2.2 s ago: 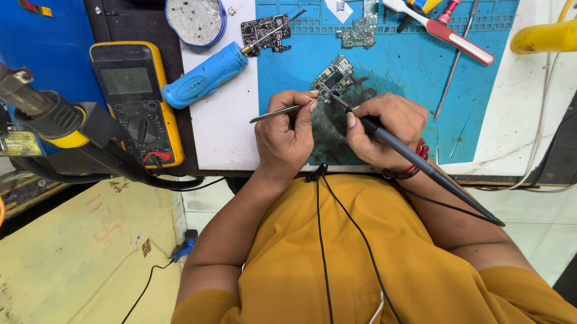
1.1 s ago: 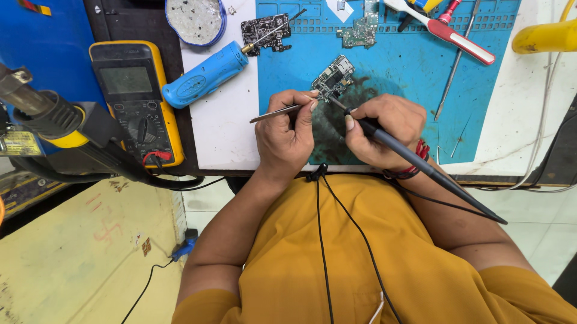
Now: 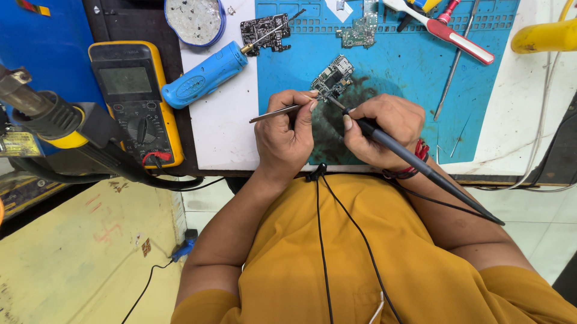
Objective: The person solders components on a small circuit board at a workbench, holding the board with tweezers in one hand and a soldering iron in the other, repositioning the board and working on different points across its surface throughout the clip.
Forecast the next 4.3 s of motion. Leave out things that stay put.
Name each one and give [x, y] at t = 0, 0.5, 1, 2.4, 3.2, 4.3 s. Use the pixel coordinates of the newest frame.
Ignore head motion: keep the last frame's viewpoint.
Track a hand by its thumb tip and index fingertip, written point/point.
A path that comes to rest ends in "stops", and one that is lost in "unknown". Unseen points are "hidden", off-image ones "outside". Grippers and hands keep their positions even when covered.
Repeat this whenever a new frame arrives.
black and grey soldering iron: [395, 146] [395, 146] [395, 146] [397, 145] [358, 124] [407, 135]
right hand: [348, 117]/[357, 113] [347, 116]/[358, 113] [349, 116]/[359, 112] [352, 114]/[363, 111] [337, 106]/[339, 79] [365, 107]/[370, 100]

